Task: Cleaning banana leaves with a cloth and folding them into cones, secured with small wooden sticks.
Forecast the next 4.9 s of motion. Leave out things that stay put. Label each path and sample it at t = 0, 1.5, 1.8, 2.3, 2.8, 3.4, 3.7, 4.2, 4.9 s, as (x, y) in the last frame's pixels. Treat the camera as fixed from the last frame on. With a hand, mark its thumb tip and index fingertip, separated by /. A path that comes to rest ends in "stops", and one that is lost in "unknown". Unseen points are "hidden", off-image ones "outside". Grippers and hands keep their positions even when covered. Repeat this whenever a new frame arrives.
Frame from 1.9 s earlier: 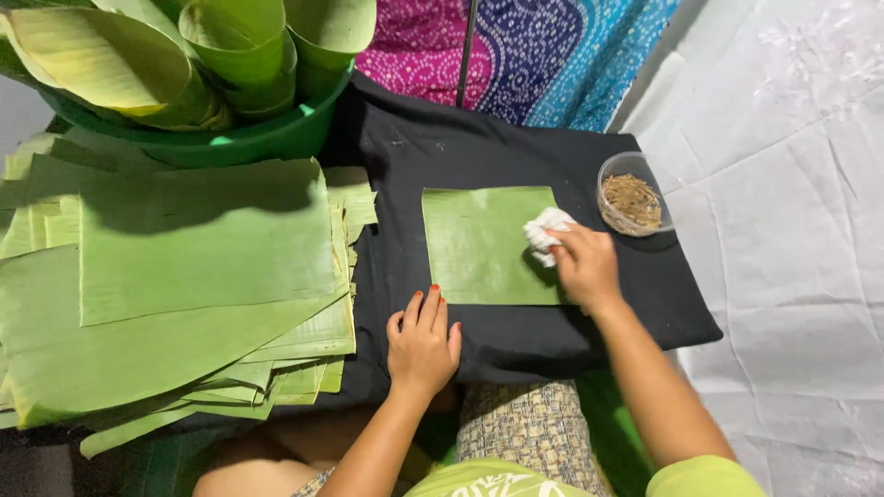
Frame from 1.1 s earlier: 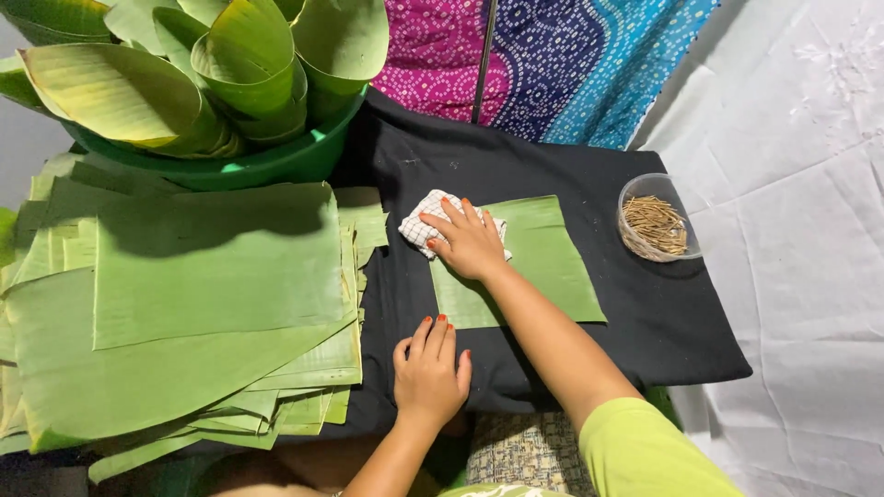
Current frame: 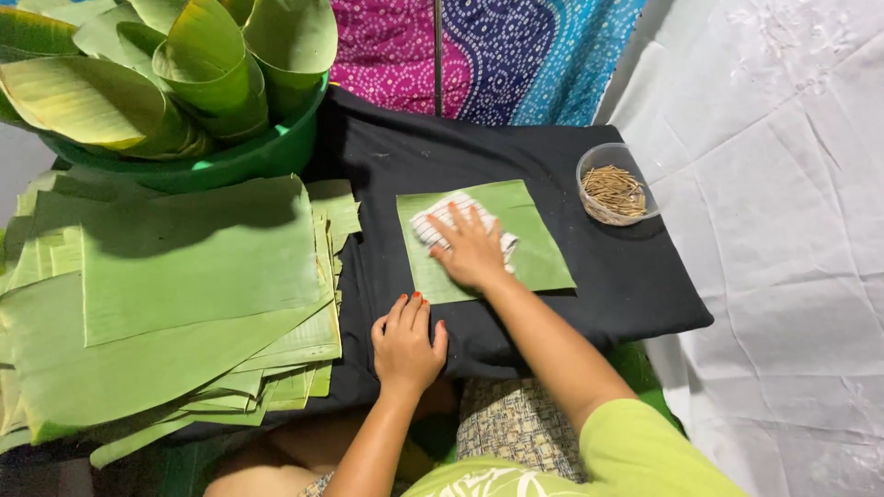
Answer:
square-cut banana leaf: (514, 232) (514, 232) (514, 232) (514, 232) (514, 232) (514, 232) (514, 232) (514, 232) (485, 262)
white checkered cloth: (457, 228) (550, 248) (423, 271) (426, 206) (521, 187) (502, 253) (569, 260) (645, 281) (647, 285)
left hand: (440, 321)/(427, 302) (439, 319)/(428, 301) (442, 323)/(431, 305) (441, 322)/(428, 301) (441, 321)/(430, 303) (437, 318)/(426, 301) (439, 318)/(428, 302) (425, 310)/(428, 291) (422, 304)/(428, 299)
right hand: (432, 249)/(430, 221) (537, 253)/(532, 231) (422, 288)/(406, 271) (416, 223)/(412, 201) (509, 190)/(503, 175) (482, 269)/(473, 243) (547, 271)/(542, 244) (580, 287)/(566, 255) (556, 293)/(546, 266)

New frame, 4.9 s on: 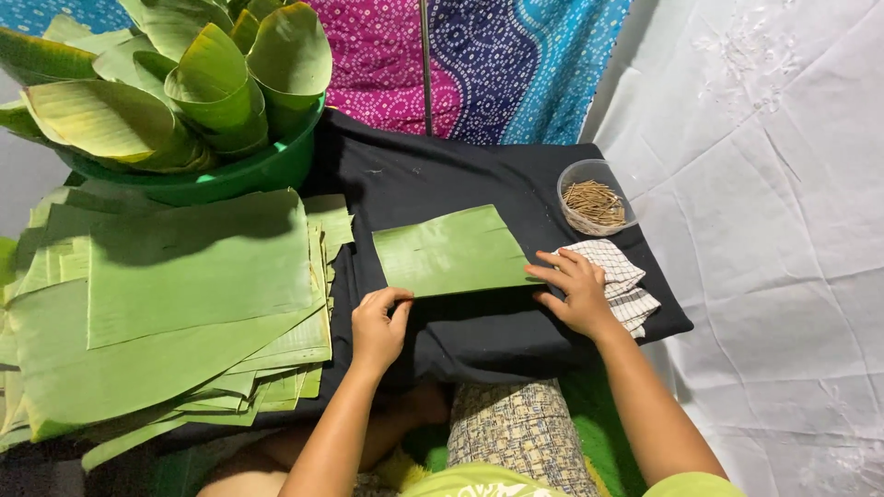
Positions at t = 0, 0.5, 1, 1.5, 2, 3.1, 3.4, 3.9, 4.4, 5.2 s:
square-cut banana leaf: (450, 254) (480, 256) (450, 232) (439, 206) stops
white checkered cloth: (613, 282) (613, 282) (613, 282) (601, 265) (503, 215) (439, 246) (471, 219) (431, 212) (464, 195) (481, 230)
left hand: (407, 305)/(413, 301) (414, 306)/(420, 296) (396, 304)/(393, 276) (401, 301)/(404, 287) (406, 294)/(410, 287) (405, 295)/(414, 282) stops
right hand: (536, 296)/(526, 270) (562, 211)/(554, 203) (511, 187)/(506, 181) (551, 275)/(558, 249) (501, 247)/(489, 236) (430, 245)/(428, 234) (462, 228)/(459, 212) (421, 220)/(423, 221) (451, 201)/(444, 189) (466, 237)/(462, 221)

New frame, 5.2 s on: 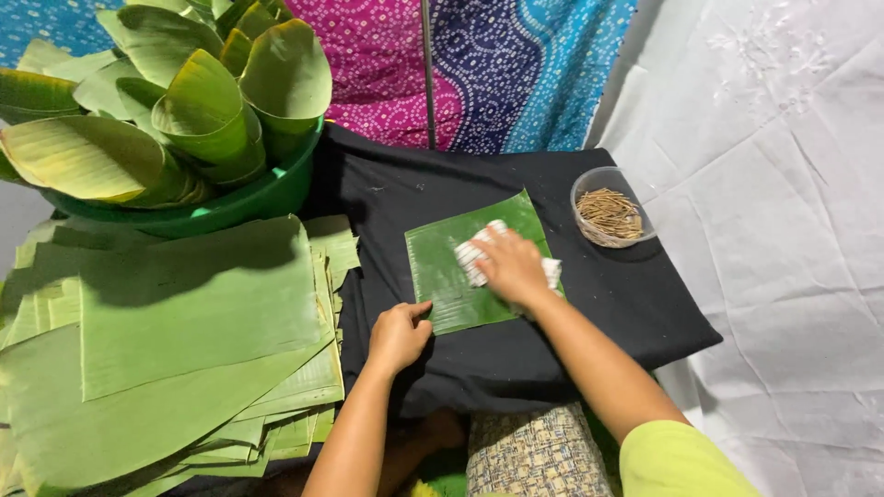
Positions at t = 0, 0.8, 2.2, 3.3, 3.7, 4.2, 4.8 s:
square-cut banana leaf: (456, 269) (456, 269) (458, 234) (451, 267) (464, 271) (461, 244) (446, 236)
white checkered cloth: (497, 258) (605, 297) (604, 289) stops
left hand: (421, 326)/(428, 308) (424, 327)/(432, 309) (385, 291)/(411, 275) (436, 321)/(410, 279) (412, 287)/(435, 252) (407, 260)/(382, 229) (437, 285)/(439, 222)
right hand: (479, 260)/(473, 243) (589, 283)/(585, 270) (466, 292)/(422, 272) (447, 302)/(454, 268) (493, 216)/(464, 245) (471, 237)/(472, 225) (460, 257)/(451, 250)

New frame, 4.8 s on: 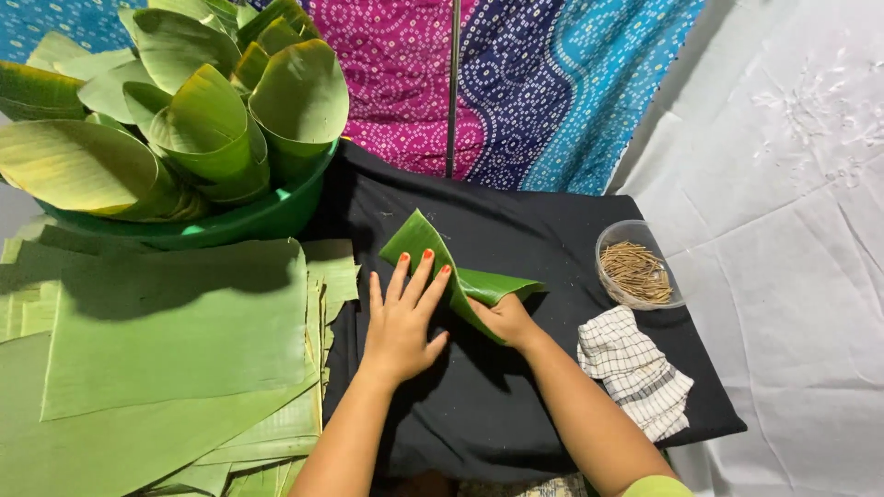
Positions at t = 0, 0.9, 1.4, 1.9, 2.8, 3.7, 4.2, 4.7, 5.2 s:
square-cut banana leaf: (456, 283) (503, 339) (512, 340) (517, 297) (510, 309) (490, 303) (508, 297) (532, 270) (550, 223)
left hand: (440, 332)/(450, 267) (449, 403)/(456, 373) (447, 408)/(483, 356) (451, 304)/(468, 271) (458, 308)/(465, 282) (421, 363)/(415, 343) (448, 320)/(450, 323) (477, 290)/(483, 303) (547, 263)/(555, 254)
right hand: (468, 302)/(459, 292) (539, 287)/(523, 289) (524, 285)/(501, 294) (493, 293)/(483, 281) (524, 286)/(527, 296) (508, 298)/(526, 301) (527, 298)/(538, 303) (585, 251)/(584, 256) (665, 238)/(661, 231)

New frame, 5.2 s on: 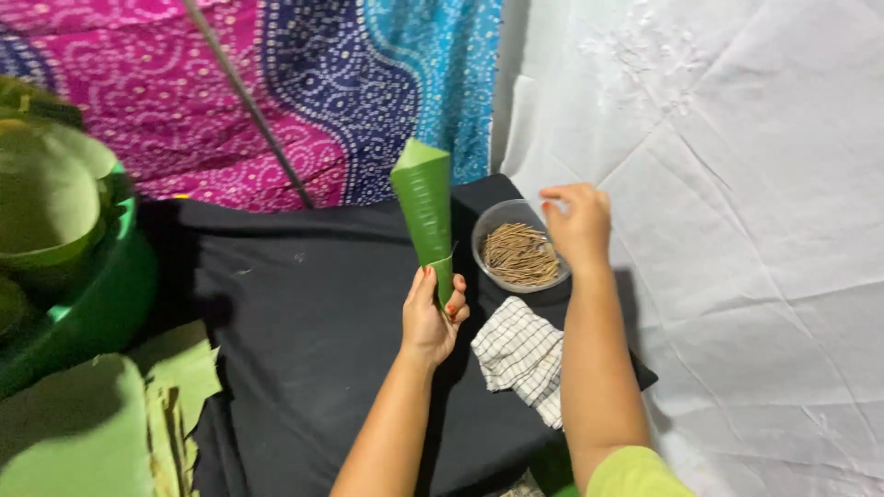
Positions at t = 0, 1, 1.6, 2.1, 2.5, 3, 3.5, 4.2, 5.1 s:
square-cut banana leaf: (428, 221) (447, 217) (433, 215) (389, 211) (386, 213) (382, 208) (388, 208) (392, 201) (386, 194)
left hand: (428, 270)/(438, 256) (444, 264)/(457, 255) (435, 261)/(449, 251) (402, 255)/(415, 244) (400, 258)/(413, 246) (397, 258)/(408, 244) (411, 262)/(397, 236) (411, 263)/(393, 229) (407, 263)/(384, 231)
right hand: (548, 210)/(542, 204) (529, 249)/(525, 251) (515, 206)/(517, 201) (449, 234)/(456, 240) (438, 242)/(445, 250) (427, 252)/(433, 258) (449, 234)/(459, 232) (459, 231)/(464, 229) (453, 236)/(461, 237)

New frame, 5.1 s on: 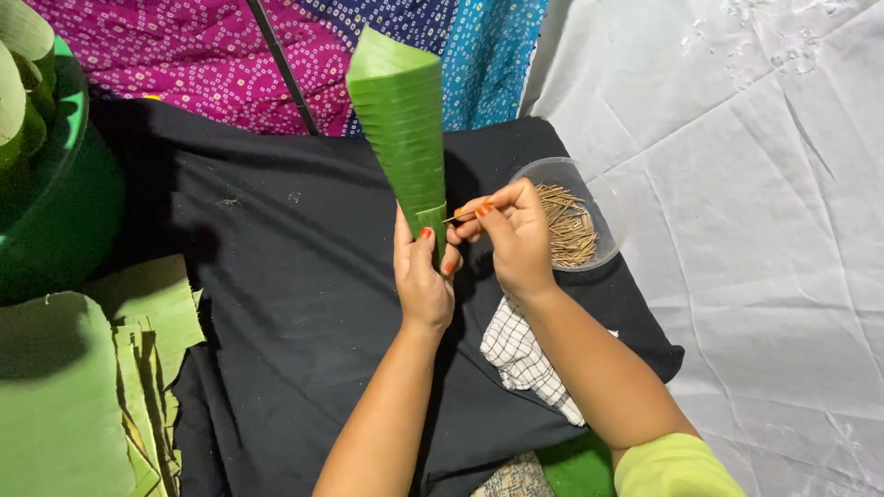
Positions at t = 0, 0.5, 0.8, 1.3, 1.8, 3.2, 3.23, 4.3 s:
square-cut banana leaf: (406, 141) (400, 139) (406, 140) (410, 138) (413, 139) (509, 147) (520, 152) (135, 74)
small wooden stick: (459, 217) (456, 213) (453, 220) (455, 218) (453, 218) (468, 235) (474, 239) (89, 205)
left hand: (425, 229)/(399, 186) (421, 227)/(393, 184) (421, 228)/(390, 183) (419, 226)/(391, 180) (424, 230)/(398, 180) (487, 255)/(476, 228) (488, 261)/(482, 234) outside/(7, 202)
right hand: (483, 202)/(493, 204) (485, 202)/(498, 206) (471, 211)/(482, 216) (480, 204)/(490, 202) (476, 203)/(485, 202) (480, 221)/(485, 167) (484, 220)/(486, 162) (129, 57)/outside

